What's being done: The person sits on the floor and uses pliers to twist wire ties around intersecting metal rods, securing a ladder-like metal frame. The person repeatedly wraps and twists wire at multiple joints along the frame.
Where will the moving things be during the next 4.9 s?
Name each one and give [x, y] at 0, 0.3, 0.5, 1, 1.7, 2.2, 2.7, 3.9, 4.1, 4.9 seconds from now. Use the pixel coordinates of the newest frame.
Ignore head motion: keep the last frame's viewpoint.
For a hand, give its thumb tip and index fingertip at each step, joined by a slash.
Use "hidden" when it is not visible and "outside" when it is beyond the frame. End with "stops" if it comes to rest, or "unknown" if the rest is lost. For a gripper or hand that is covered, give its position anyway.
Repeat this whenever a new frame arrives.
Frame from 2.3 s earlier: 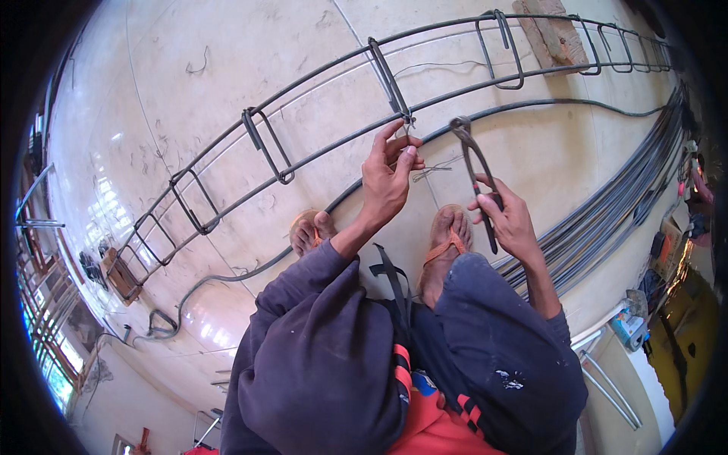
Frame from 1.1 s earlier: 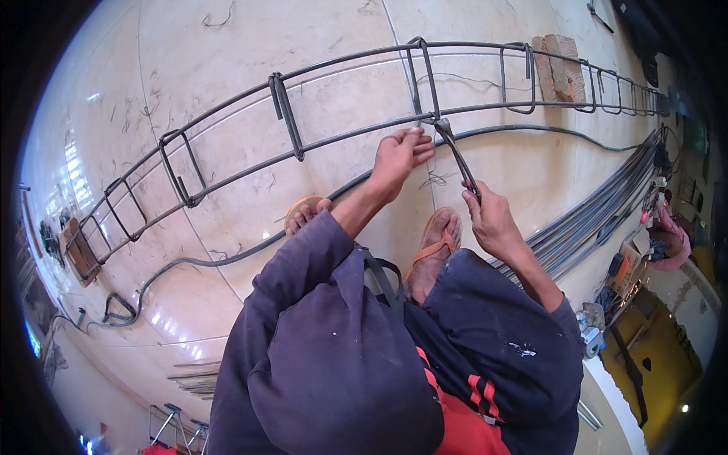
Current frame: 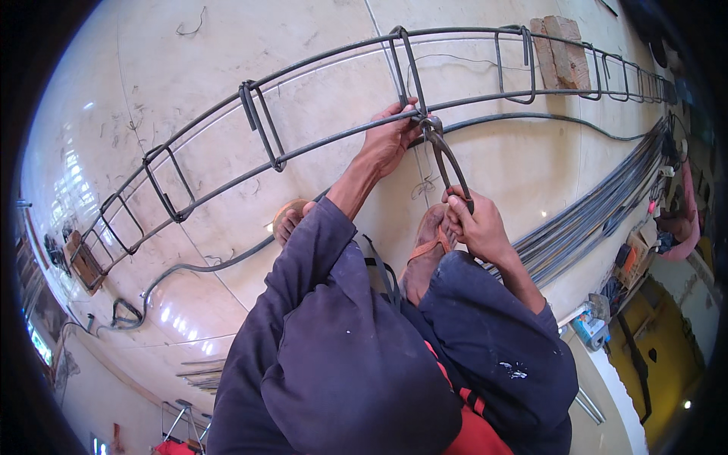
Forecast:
long-handled metal pincers: [448, 166] [450, 170] [449, 169] [447, 167] [459, 189] [406, 161] [404, 158] [413, 159] [397, 160] [469, 205]
left hand: [409, 106]/[418, 103] [408, 108]/[414, 105] [412, 109]/[416, 102] [400, 107]/[406, 102] [398, 108]/[407, 108] stops
right hand: [450, 199]/[445, 203] [449, 199]/[442, 207] [451, 199]/[444, 206] [454, 201]/[441, 196] [462, 221]/[458, 205] [430, 190]/[430, 176] [426, 190]/[425, 183] [437, 184]/[438, 177] [425, 190]/[423, 183] [473, 221]/[463, 203]

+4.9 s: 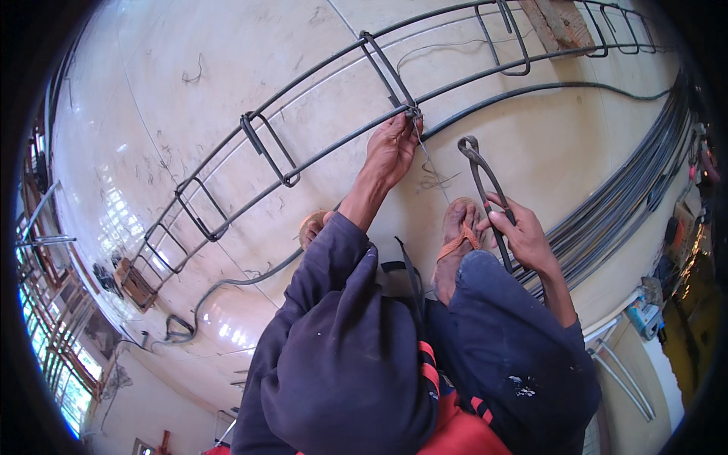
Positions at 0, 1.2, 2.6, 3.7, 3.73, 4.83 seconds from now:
long-handled metal pincers: [487, 193] [484, 149] [468, 156] [483, 141] [482, 142] [468, 152]
thin tie wire: [429, 163] [429, 163] [446, 167] [493, 128] [494, 130] [487, 143]
left hand: [396, 113]/[408, 108] [419, 109]/[422, 101] [407, 107]/[418, 104] [418, 113]/[422, 107] [418, 113]/[422, 108] [408, 111]/[418, 106]
right hand: [492, 210]/[482, 192] [509, 175]/[485, 128] [466, 198]/[478, 169] [494, 178]/[502, 170] [492, 180]/[496, 173] [474, 189]/[465, 181]

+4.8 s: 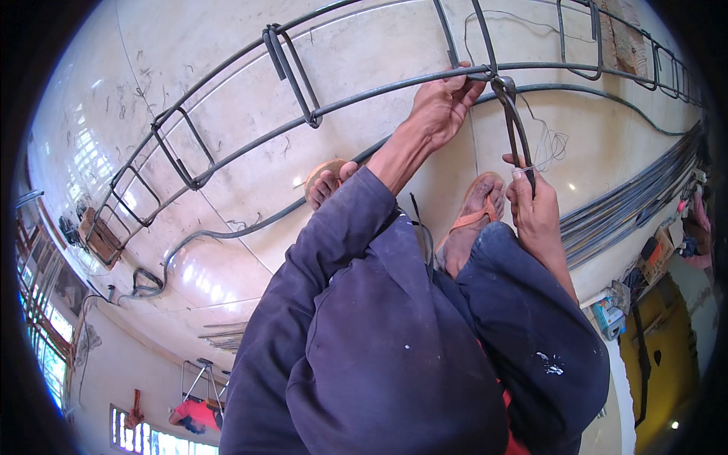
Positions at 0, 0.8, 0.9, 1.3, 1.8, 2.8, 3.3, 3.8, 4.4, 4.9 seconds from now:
long-handled metal pincers: [516, 132] [506, 134] [506, 131] [506, 130] [509, 130] [521, 139] [532, 131] [527, 149] [539, 139] [540, 147]
thin tie wire: [545, 132] [537, 127] [538, 126] [536, 126] [537, 123] [533, 130] [508, 135] [518, 140] [561, 117] [552, 117]
left hand: [459, 68]/[469, 67] [446, 59]/[459, 65] [446, 58]/[459, 65] [444, 59]/[457, 66] [442, 57]/[459, 65] [451, 55]/[467, 62] [460, 58]/[474, 60] [454, 54]/[472, 63] stops
right hand: [517, 171]/[504, 159] [517, 173]/[504, 163] [516, 172]/[503, 161] [515, 168]/[500, 162] [518, 163]/[502, 166] [533, 184]/[553, 151] [547, 179]/[554, 150] [544, 170]/[514, 177] [547, 181]/[539, 158] [565, 161]/[536, 174]

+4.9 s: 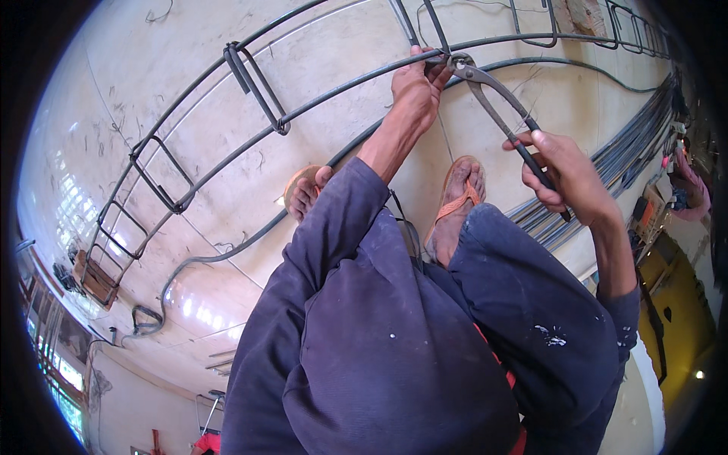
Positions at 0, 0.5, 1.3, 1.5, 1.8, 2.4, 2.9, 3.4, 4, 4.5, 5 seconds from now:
long-handled metal pincers: [510, 121] [506, 114] [507, 111] [499, 110] [498, 121] [499, 112] [485, 123] [500, 115] [501, 116] [455, 160] [449, 140]
thin tie wire: [516, 89] [501, 103] [481, 114] [485, 113] [512, 99] [493, 107] [483, 124] [491, 115] [501, 104] [435, 158] [433, 128]
left hand: [409, 46]/[428, 50] [411, 46]/[429, 51] [410, 51]/[428, 51] [411, 51]/[429, 51] [410, 52]/[428, 54] [410, 51]/[425, 54] [406, 52]/[421, 56] [405, 53]/[422, 57] [410, 51]/[428, 53] [416, 53]/[433, 55] [434, 99]/[446, 97]
right hand: [536, 129]/[511, 148] [520, 164]/[532, 121] [529, 159]/[539, 115] [521, 155]/[531, 116] [525, 136]/[496, 150] [525, 158]/[509, 134] [516, 147]/[491, 171] [520, 169]/[533, 136] [516, 174]/[523, 137] [493, 175]/[456, 203] [468, 179]/[464, 156]

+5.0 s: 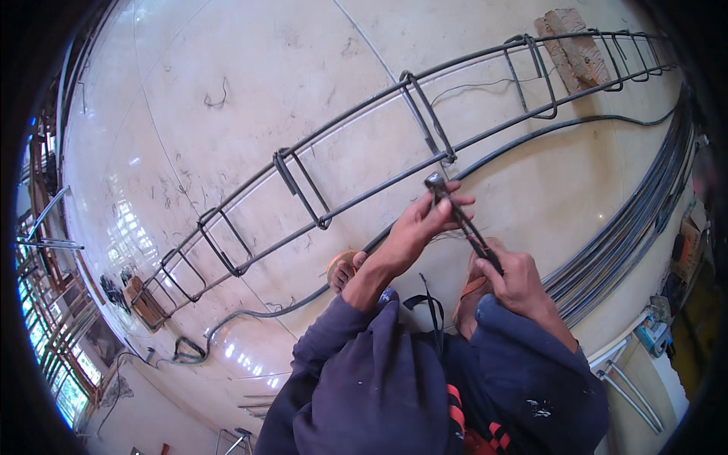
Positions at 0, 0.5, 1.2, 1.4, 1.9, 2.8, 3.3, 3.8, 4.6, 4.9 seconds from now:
long-handled metal pincers: [466, 225] [467, 247] [561, 204] [569, 200] [584, 178] stops
thin tie wire: [448, 218] [409, 227] [466, 245] [512, 221] [557, 162] [544, 155] [542, 147] [559, 155] [548, 163] [552, 150]
left hand: [443, 196]/[460, 188] [412, 215]/[415, 241] [472, 233]/[468, 249] [520, 224]/[508, 235] [555, 148]/[563, 156] [533, 133]/[545, 136] [532, 108]/[540, 111] [550, 112]/[557, 113] [523, 107]/[534, 109] [551, 126]/[558, 130]
right hand: [482, 261]/[479, 240] [493, 273]/[486, 241] [556, 232]/[575, 214] [560, 215]/[567, 202] [551, 209]/[571, 158] [562, 204]/[546, 164] [539, 179]/[538, 166] [563, 178]/[563, 136] [574, 195]/[565, 193] [556, 171]/[545, 167]

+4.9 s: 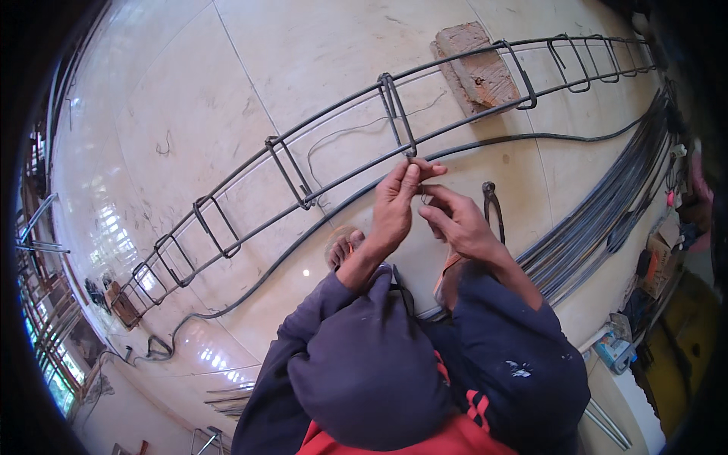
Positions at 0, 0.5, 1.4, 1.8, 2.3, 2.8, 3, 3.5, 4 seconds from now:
thin tie wire: [421, 189] [400, 144] [405, 145] [405, 143] [406, 143] [407, 142] [407, 142] [415, 143] [475, 181]
left hand: [413, 167]/[430, 167] [396, 160]/[386, 150] [409, 153]/[392, 150] [410, 154]/[391, 151] [412, 154]/[391, 149] [413, 154]/[390, 149] [415, 154]/[391, 149] [414, 152]/[393, 148] [408, 164]/[399, 152]
right hand: [426, 209]/[419, 204] [413, 162]/[413, 139] [414, 159]/[411, 132] [416, 159]/[411, 131] [416, 159]/[412, 130] [417, 158]/[413, 131] [417, 158]/[413, 131] [422, 159]/[422, 128] [490, 207]/[473, 184]

